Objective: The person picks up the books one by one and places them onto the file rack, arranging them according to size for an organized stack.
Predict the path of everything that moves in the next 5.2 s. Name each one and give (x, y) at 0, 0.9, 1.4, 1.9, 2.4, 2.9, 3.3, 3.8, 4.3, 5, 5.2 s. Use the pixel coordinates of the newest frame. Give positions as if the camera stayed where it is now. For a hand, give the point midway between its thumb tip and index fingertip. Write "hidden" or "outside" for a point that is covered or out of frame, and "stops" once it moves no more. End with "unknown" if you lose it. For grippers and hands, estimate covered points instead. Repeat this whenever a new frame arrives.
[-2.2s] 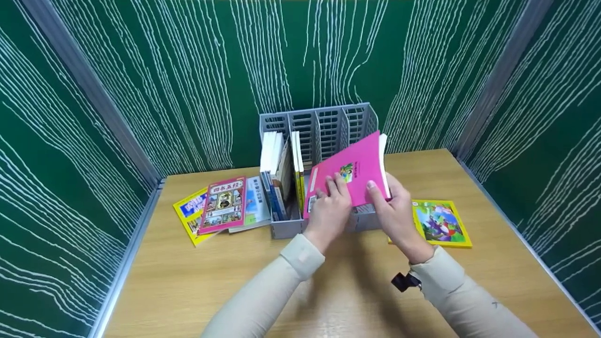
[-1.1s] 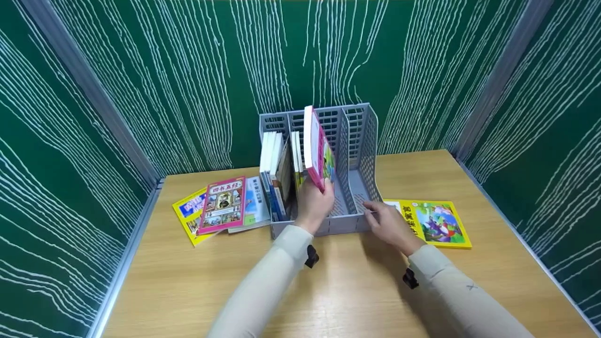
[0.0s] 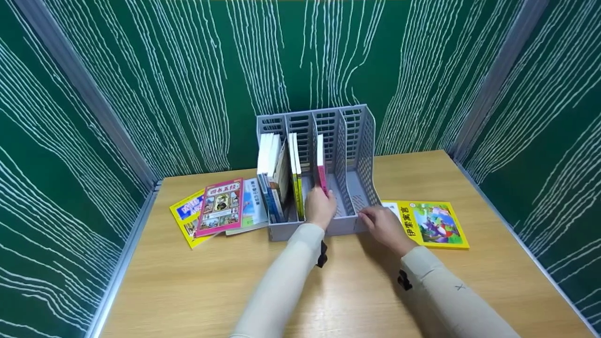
yellow fable book with white top band: (426, 224) (426, 224) (426, 224) (426, 224) (425, 223) (425, 224) (421, 236) (424, 238) (428, 222) (418, 198) (418, 191)
left hand: (341, 192) (339, 187) (340, 192) (335, 215) (331, 221) (330, 221) (331, 221) (331, 221) stops
right hand: (371, 213) (371, 213) (373, 210) (414, 200) (412, 205) (406, 207) (412, 216) (421, 212) (432, 191) (434, 166) (439, 159)

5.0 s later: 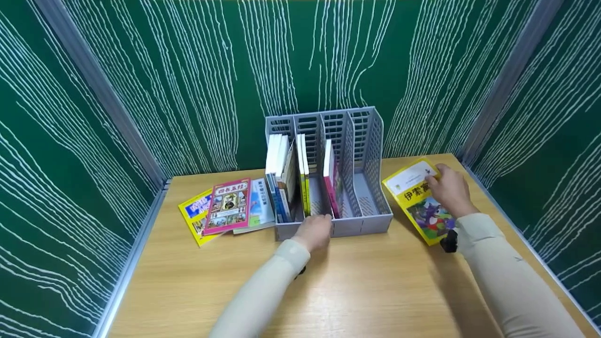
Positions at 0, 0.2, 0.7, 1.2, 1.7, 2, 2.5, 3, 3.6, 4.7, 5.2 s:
yellow fable book with white top band: (425, 200) (426, 194) (424, 180) (397, 186) (374, 205) (369, 217) (364, 219) (346, 190) (332, 169) (340, 172) (336, 174)
left hand: (339, 224) (342, 224) (346, 210) (348, 199) (357, 202) (362, 209) (361, 211) (342, 187) (333, 167) (350, 171) (349, 163)
right hand: (442, 169) (447, 162) (446, 150) (415, 158) (380, 183) (370, 197) (368, 200) (393, 167) (383, 192) (373, 221) (374, 222)

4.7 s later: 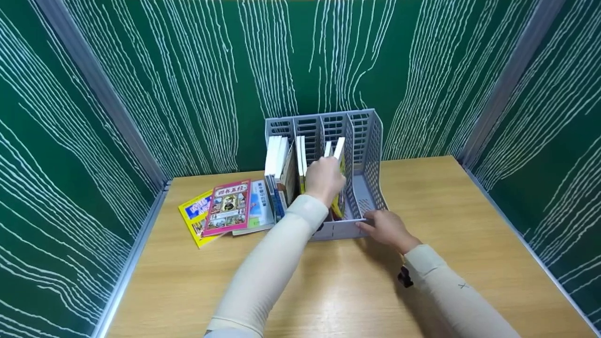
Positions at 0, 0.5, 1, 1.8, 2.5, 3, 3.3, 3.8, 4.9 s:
pink book with small cartoon picture: (328, 150) (328, 150) (327, 151) (328, 155) (328, 180) stops
left hand: (349, 173) (348, 165) (346, 170) (345, 173) (333, 159) (281, 152) (248, 167) (231, 200) (231, 220)

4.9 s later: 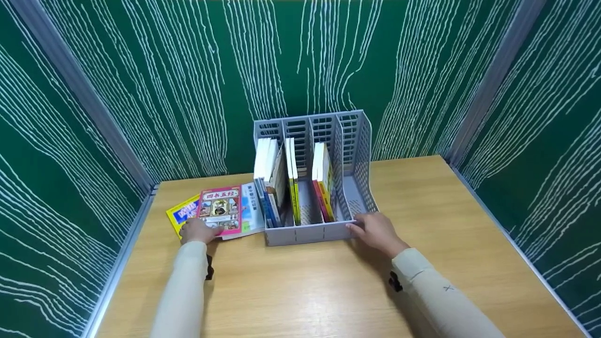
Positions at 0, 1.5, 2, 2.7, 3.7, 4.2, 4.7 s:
pink book with portrait cover and white back panel: (219, 211) (215, 183) (219, 157) (280, 155) (326, 179) (362, 159) (389, 154)
left hand: (221, 224) (219, 198) (224, 182) (265, 177) (307, 194) (254, 173) (223, 183)
right hand: (362, 225) (362, 224) (360, 201) (346, 188) (354, 185) (387, 169) (401, 164)

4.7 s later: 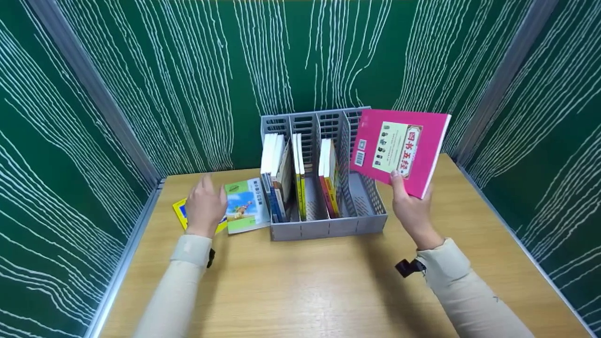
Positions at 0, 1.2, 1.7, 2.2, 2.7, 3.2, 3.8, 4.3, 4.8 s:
pink book with portrait cover and white back panel: (398, 150) (360, 169) (355, 171) (352, 172) (353, 171) (358, 170) (365, 174) (376, 166) (376, 166)
green book with blue sky picture: (247, 206) (247, 206) (246, 204) (244, 203) (242, 203) (238, 203) (227, 181) (228, 160) (240, 140)
left hand: (230, 178) (242, 217) (244, 222) (245, 221) (243, 217) (232, 210) (226, 196) (226, 185) (230, 176)
right hand: (409, 161) (375, 172) (369, 173) (363, 177) (365, 180) (374, 175) (387, 163) (375, 161) (365, 162)

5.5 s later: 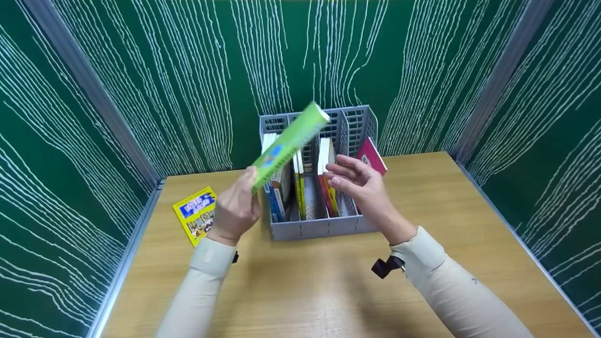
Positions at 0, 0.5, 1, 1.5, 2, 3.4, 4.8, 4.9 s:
green book with blue sky picture: (289, 146) (320, 167) (329, 170) (352, 157) (379, 148) (376, 165) (364, 169) (366, 169)
left hand: (267, 177) (296, 188) (308, 192) (306, 188) (306, 203) (307, 225) stops
right hand: (346, 167) (343, 168) (357, 163) (382, 156) (406, 150) (389, 174) (376, 171) (380, 171)

